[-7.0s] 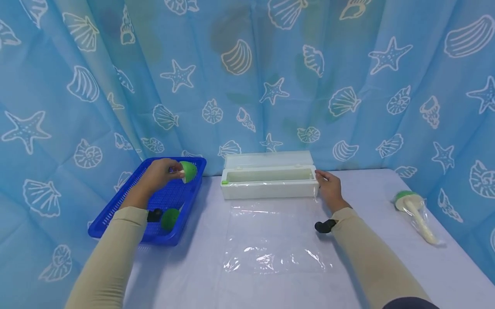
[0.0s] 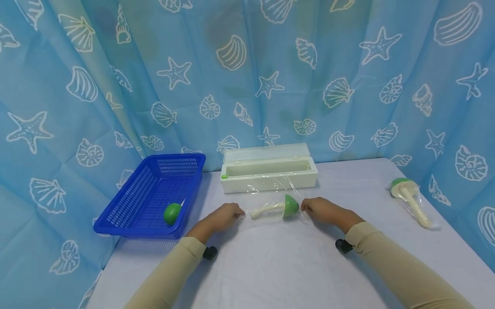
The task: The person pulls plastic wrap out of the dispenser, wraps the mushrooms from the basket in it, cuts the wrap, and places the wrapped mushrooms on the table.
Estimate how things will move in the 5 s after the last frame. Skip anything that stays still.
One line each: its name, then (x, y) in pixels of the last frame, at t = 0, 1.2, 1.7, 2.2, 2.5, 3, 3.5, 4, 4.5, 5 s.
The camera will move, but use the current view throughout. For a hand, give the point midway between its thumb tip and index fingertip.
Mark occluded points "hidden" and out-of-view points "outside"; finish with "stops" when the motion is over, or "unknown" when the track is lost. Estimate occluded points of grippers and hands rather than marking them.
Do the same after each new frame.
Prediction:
clear plastic wrap sheet: (273, 204) (270, 201) (269, 193) (271, 195) (272, 194) (274, 192) (272, 195) (270, 197) (256, 199) (256, 199)
green-capped toy mushroom: (282, 207) (279, 201) (278, 193) (278, 194) (278, 193) (280, 192) (279, 196) stops
left hand: (246, 213) (246, 205) (244, 200) (245, 200) (248, 201) (245, 202) (243, 202) (239, 203) (232, 179) (238, 174)
right hand: (306, 208) (302, 200) (300, 193) (301, 189) (298, 191) (299, 193) (297, 191) (300, 188) (303, 175) (266, 172)

